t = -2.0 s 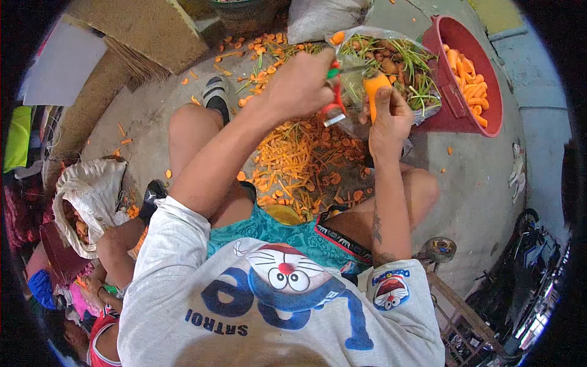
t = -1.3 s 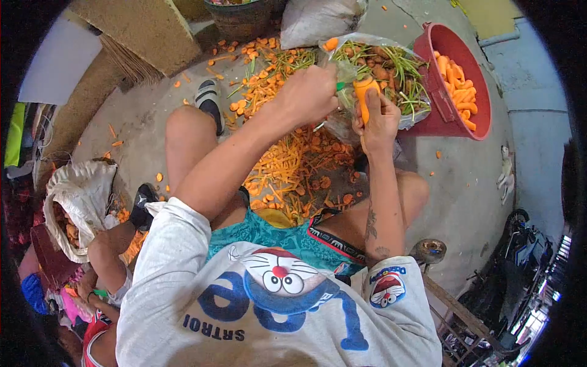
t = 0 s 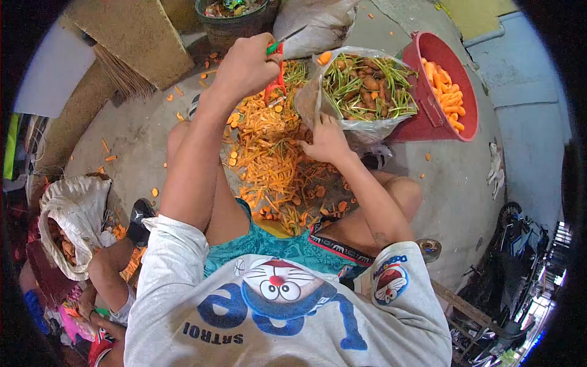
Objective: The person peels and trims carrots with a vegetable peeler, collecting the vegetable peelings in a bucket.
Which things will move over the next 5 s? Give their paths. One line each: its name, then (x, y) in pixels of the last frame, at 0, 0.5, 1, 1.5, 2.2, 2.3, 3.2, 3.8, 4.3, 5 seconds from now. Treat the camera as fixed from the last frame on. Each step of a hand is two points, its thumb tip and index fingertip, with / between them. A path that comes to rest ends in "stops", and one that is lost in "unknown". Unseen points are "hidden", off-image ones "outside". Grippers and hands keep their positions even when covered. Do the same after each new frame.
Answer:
green-handled knife: (279, 43) (279, 45) (269, 40) (274, 44) (310, 70) (322, 80) (315, 67) (289, 52) (321, 82) (299, 63)
orange-red vegetable peeler: (274, 83) (270, 87) (262, 80) (265, 84) (301, 100) (313, 113) (352, 113) (327, 71) (362, 115) (336, 79)
long slender carrot: hidden hidden hidden (375, 61) (368, 97) (357, 105) (366, 125) (370, 116) (372, 118) (372, 113)
left hand: (278, 54)/(267, 51) (275, 58)/(262, 54) (265, 53)/(254, 49) (272, 56)/(261, 51) (304, 80)/(297, 71) (316, 87)/(310, 77) (350, 92)/(341, 85) (326, 63)/(315, 60) (353, 89)/(344, 79) (337, 70)/(326, 64)
right hand: (305, 133)/(317, 113) (363, 73)/(363, 71) (371, 69)/(373, 58) (379, 69)/(373, 73) (373, 95)/(365, 90) (357, 103)/(355, 101) (377, 113)/(357, 98) (384, 113)/(363, 102) (384, 110)/(366, 101) (384, 111)/(367, 104)

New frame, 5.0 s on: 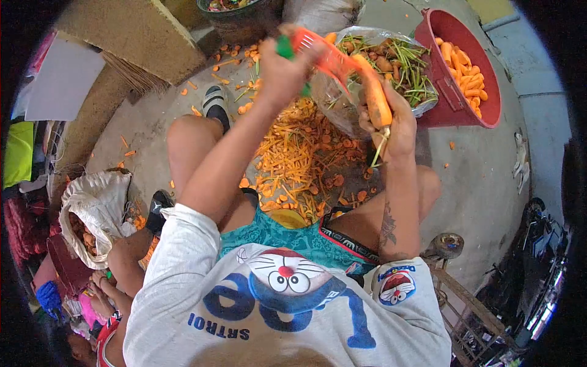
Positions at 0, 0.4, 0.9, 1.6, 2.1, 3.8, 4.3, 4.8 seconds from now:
green-handled knife: (283, 44) (290, 49) (308, 69) (260, 27) (148, 37) (127, 91) (202, 18) (334, 62)
orange-red vegetable peeler: (327, 57) (332, 65) (358, 96) (310, 39) (177, 36) (105, 67) (251, 15) (367, 95)
long slender carrot: (374, 92) (374, 92) (375, 93) hidden hidden (254, 80) (329, 48) (381, 97)
left hand: (325, 47)/(314, 42) (329, 53)/(319, 47) (348, 71)/(338, 62) (298, 27)/(290, 27) (167, 10)/(173, 22) (102, 64)/(102, 62) (229, 3)/(226, 10) (376, 84)/(362, 76)
right hand: (388, 89)/(367, 83) (386, 87)/(366, 79) (391, 78)/(367, 68) (396, 86)/(374, 69) (375, 78)/(356, 71) (260, 76)/(261, 77) (340, 46)/(318, 43) (397, 97)/(380, 78)

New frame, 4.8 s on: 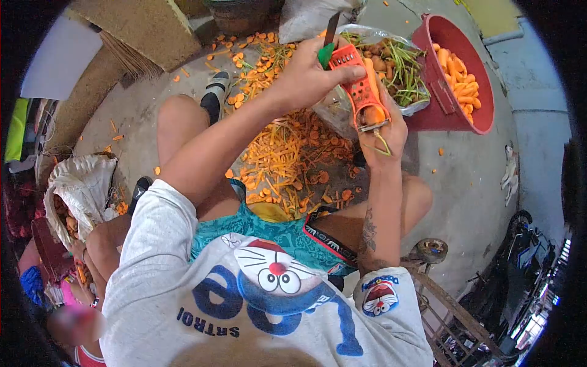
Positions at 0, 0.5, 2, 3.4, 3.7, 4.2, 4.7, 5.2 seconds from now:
green-handled knife: (327, 50) (296, 27) (314, 53) (264, 29) (257, 22) (252, 25) (264, 15) (327, 71)
orange-red vegetable peeler: (358, 84) (339, 49) (316, 77) (258, 68) (252, 63) (247, 65) (264, 53) (309, 109)
long slender carrot: (372, 90) (377, 99) (379, 108) hidden hidden hidden hidden hidden
tapered carrot with green stem: hidden hidden hidden hidden hidden hidden (380, 37) (350, 89)
left hand: (367, 73)/(354, 66) (341, 42)/(331, 33) (320, 56)/(313, 46) (259, 41)/(253, 34) (251, 35)/(246, 26) (248, 34)/(245, 25) (266, 30)/(259, 23) (311, 77)/(313, 67)
right hand: (389, 91)/(373, 72) (387, 99)/(365, 76) (390, 100)/(376, 91) (360, 45)/(360, 40) (365, 37)/(368, 24) (366, 43)/(369, 30) (386, 31)/(369, 30) (351, 86)/(347, 85)

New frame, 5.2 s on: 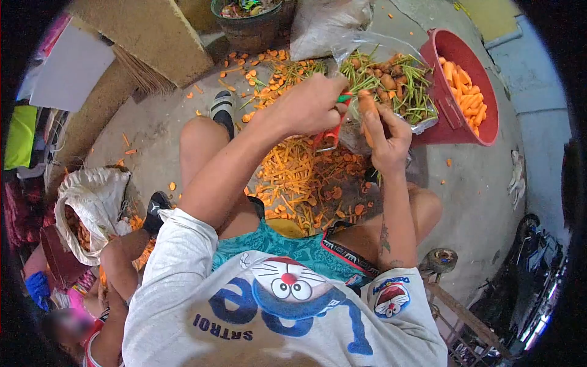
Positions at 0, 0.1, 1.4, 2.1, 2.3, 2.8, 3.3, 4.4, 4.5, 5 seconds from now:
green-handled knife: (347, 97) (331, 98) (307, 52) (303, 50) (321, 68) (321, 68) (295, 43) (335, 87) (350, 99) (327, 98)
orange-red vegetable peeler: (330, 134) (306, 131) (348, 80) (344, 73) (359, 99) (359, 100) (333, 61) (335, 111) (344, 124) (313, 133)
tapered carrot with green stem: (369, 116) (371, 121) (379, 133) (376, 132) (381, 128) (380, 138) (374, 132) (399, 114) (392, 114) (429, 106)
left hand: (332, 103)/(333, 93) (323, 108)/(323, 99) (350, 68)/(340, 59) (347, 66)/(336, 57) (359, 84)/(348, 75) (353, 79)/(343, 69) (338, 57)/(329, 54) (341, 92)/(333, 81) (347, 105)/(341, 93) (319, 109)/(313, 102)
right hand: (370, 113)/(365, 111) (375, 116)/(367, 113) (389, 117)/(370, 112) (389, 120)/(370, 113) (391, 115)/(373, 108) (388, 121)/(373, 115) (391, 121)/(370, 109) (407, 118)/(404, 104) (398, 116)/(397, 104) (444, 110)/(437, 94)

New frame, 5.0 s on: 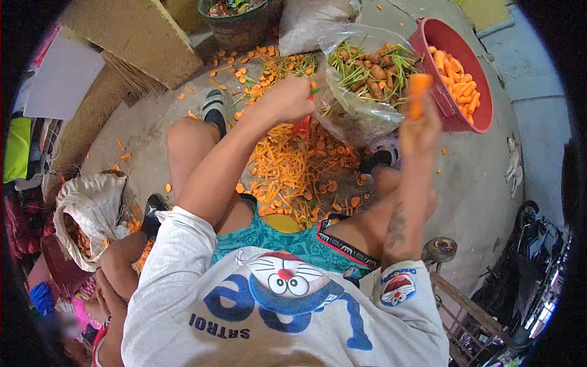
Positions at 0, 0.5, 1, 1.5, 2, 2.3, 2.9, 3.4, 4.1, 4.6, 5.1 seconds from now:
green-handled knife: (315, 91) (294, 67) (286, 60) (326, 75) (308, 76) (312, 62) (337, 86) (306, 52) (299, 53) (283, 40) (302, 59)
orange-red vegetable peeler: (302, 127) (281, 111) (272, 104) (310, 109) (297, 112) (321, 90) (319, 128) (341, 79) (336, 71) (325, 57) (341, 78)
thick carrot: hidden hidden (352, 58) (362, 87) (373, 90) (377, 95) (367, 101) (372, 110) (372, 108) (374, 116) (378, 108)
left hand: (307, 102)/(301, 96) (284, 80)/(278, 73) (274, 73)/(270, 67) (315, 85)/(311, 75) (300, 86)/(298, 80) (321, 75)/(312, 65) (326, 101)/(326, 88) (345, 71)/(334, 67) (335, 62)/(324, 58) (328, 53)/(315, 49) (342, 69)/(331, 65)
right hand: (434, 98)/(427, 81) (353, 55)/(350, 51) (355, 59)/(354, 51) (360, 85)/(361, 79) (370, 98)/(379, 83) (379, 98)/(379, 87) (365, 103)/(372, 92) (386, 97)/(373, 90) (386, 98)/(372, 90) (388, 101)/(374, 97) (390, 98)/(378, 92)

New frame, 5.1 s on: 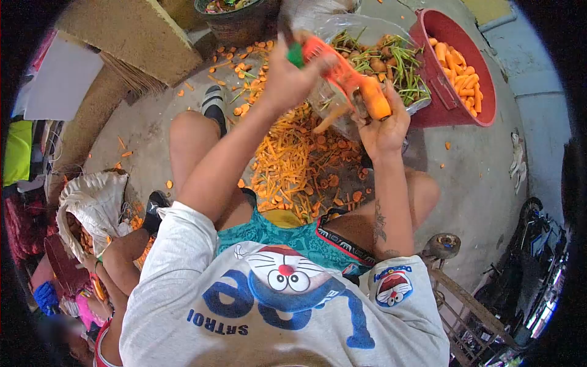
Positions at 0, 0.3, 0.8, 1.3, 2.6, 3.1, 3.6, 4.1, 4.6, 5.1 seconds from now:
green-handled knife: (293, 50) (270, 34) (311, 62) (273, 33) (296, 46) (327, 71) (346, 83) (293, 58) (276, 47) (268, 46)
orange-red vegetable peeler: (334, 68) (314, 45) (353, 90) (315, 48) (321, 59) (327, 101) (334, 115) (285, 101) (269, 93) (264, 89)
thick carrot: (375, 98) (372, 102) (377, 109) (371, 109) (369, 99) (372, 84) (361, 84) (485, 89) hidden hidden
left hand: (335, 58)/(323, 55) (321, 44)/(309, 40) (345, 70)/(334, 62) (318, 43)/(308, 43) (319, 49)/(306, 41) (325, 80)/(319, 67) (331, 92)/(327, 78) (287, 71)/(279, 66) (268, 61)/(263, 56) (263, 59)/(256, 52)
right hand: (387, 87)/(374, 82) (385, 86)/(367, 81) (389, 89)/(374, 84) (383, 92)/(372, 87) (377, 92)/(376, 81) (376, 93)/(380, 74) (368, 93)/(370, 78) (486, 93)/(471, 77) (344, 60)/(338, 54) (367, 70)/(364, 56)

